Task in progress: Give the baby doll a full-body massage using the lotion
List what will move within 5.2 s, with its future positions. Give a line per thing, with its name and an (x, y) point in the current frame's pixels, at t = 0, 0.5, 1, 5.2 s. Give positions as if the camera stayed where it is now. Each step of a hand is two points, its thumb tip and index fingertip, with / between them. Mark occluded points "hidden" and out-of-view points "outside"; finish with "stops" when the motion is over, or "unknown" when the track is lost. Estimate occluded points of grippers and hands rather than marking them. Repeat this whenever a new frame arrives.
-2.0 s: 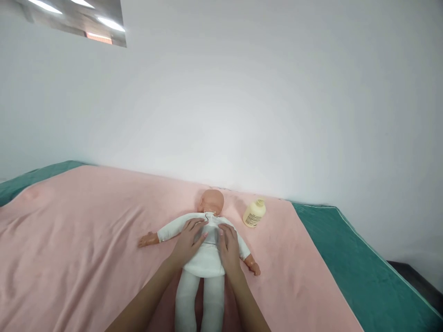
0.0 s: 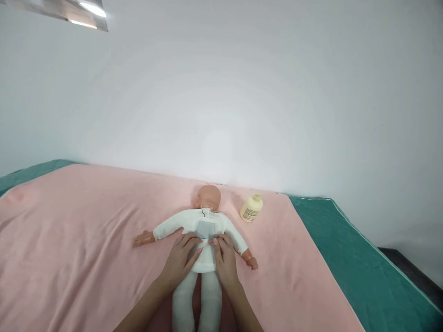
left hand: (200, 248)/(203, 242) (205, 228)/(207, 227) (207, 226)/(208, 221) (198, 259)/(203, 266)
right hand: (216, 239)/(209, 241) (211, 225)/(206, 228) (213, 224)/(206, 222) (211, 261)/(204, 266)

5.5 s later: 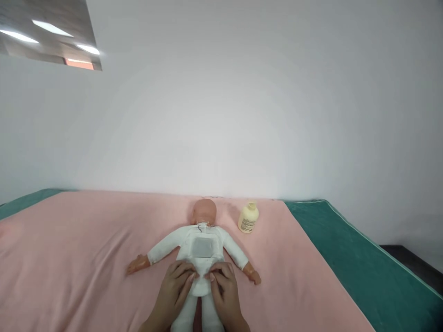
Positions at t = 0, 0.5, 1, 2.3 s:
left hand: (192, 276)/(199, 278) (192, 271)/(200, 267) (193, 268)/(201, 263) (203, 239)/(203, 235)
right hand: (213, 275)/(204, 279) (213, 263)/(204, 268) (212, 258)/(204, 263) (208, 236)/(202, 237)

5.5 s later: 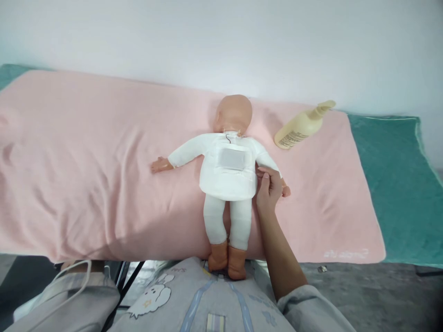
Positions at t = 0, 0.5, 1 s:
right hand: (267, 173)/(260, 168) (227, 139)/(249, 126) (221, 137)/(248, 123)

